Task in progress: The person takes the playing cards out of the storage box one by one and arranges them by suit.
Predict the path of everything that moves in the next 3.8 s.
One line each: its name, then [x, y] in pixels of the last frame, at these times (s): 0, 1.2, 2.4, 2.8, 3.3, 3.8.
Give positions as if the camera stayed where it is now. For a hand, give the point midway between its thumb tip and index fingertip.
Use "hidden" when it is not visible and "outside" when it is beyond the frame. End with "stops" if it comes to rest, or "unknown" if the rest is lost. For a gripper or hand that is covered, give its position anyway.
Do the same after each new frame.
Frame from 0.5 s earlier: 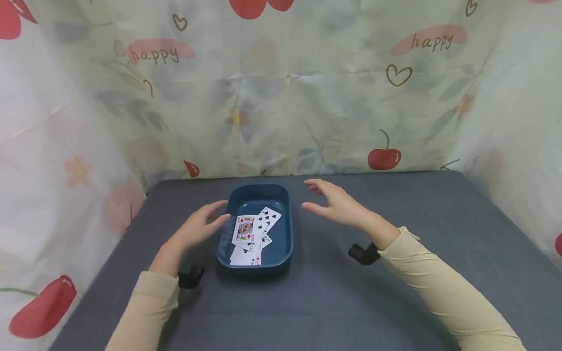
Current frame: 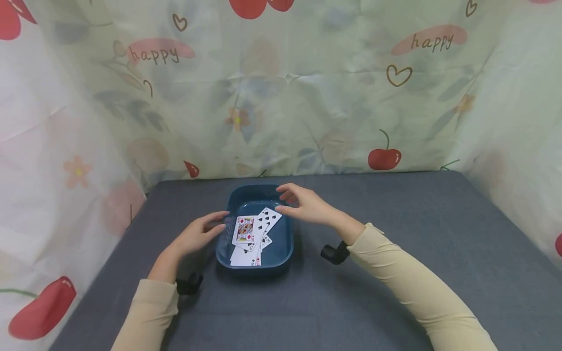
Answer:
diamond face card: [245, 230] [245, 230] [242, 230] [244, 227] [263, 215] [289, 207]
right hand: [276, 199] [243, 207] [246, 217] [246, 209] [265, 197] [294, 191]

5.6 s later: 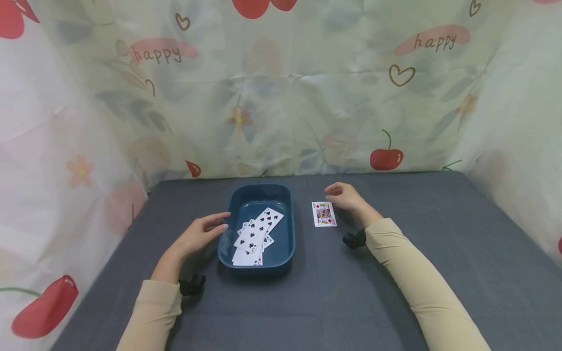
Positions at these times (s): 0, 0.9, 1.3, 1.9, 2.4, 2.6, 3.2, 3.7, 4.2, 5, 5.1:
five of spades card: [251, 239] [251, 239] [251, 239] [251, 239] [251, 239] [251, 239] [251, 237] [252, 223] [265, 212] [311, 200] [318, 200]
right hand: [325, 194] [275, 195] [258, 197] [246, 201] [247, 212] [249, 218] [254, 226] [251, 213] [265, 200] [313, 187] [319, 187]

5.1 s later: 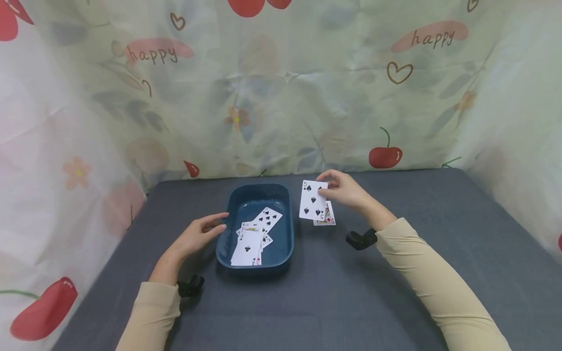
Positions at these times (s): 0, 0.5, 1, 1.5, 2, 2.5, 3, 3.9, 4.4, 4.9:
five of spades card: [313, 200] [341, 203] [354, 207] [355, 208] [351, 210] stops
right hand: [317, 186] [340, 188] [354, 191] [357, 194] [359, 196] [334, 192] [292, 192] [240, 209] [245, 227] [247, 234]

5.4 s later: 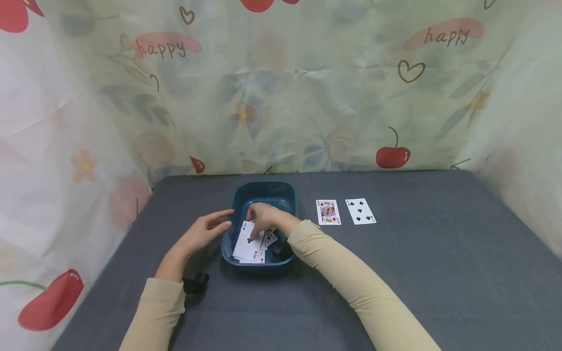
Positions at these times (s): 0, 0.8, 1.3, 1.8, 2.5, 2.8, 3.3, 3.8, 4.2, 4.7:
ace of clubs card: [249, 240] [254, 218] [281, 216] [309, 209] [371, 206] [388, 208] [395, 208] [394, 211] stops
right hand: [251, 227] [255, 198] [278, 197] [307, 194] [366, 192] [382, 194] [389, 194] [386, 198] [387, 194] [356, 188]

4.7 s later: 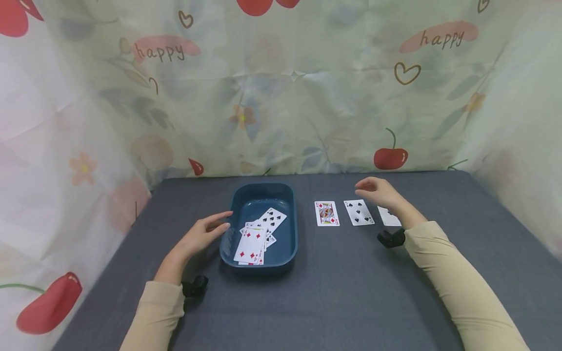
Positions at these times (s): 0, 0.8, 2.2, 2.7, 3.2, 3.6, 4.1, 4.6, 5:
four of diamonds card: [250, 246] [250, 246] [250, 246] [250, 246] [250, 250] [252, 251] [251, 248] [256, 236] [262, 230]
right hand: [354, 189] [306, 195] [244, 215] [250, 225] [250, 234] [249, 238] [246, 232] [250, 218] [257, 212]

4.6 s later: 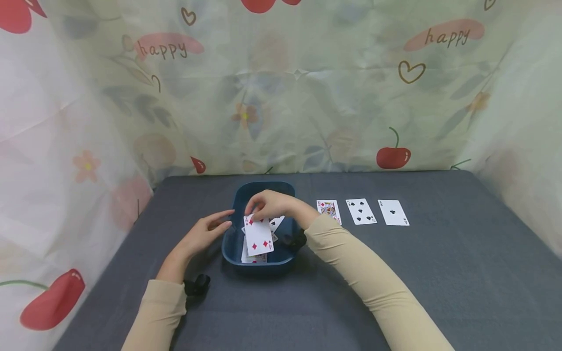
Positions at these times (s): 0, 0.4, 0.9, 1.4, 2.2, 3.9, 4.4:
four of diamonds card: [258, 235] [264, 229] [282, 222] [308, 208] [334, 207] [329, 212] [329, 212]
right hand: [252, 217] [260, 211] [274, 205] [300, 193] [328, 194] [320, 193] [300, 193]

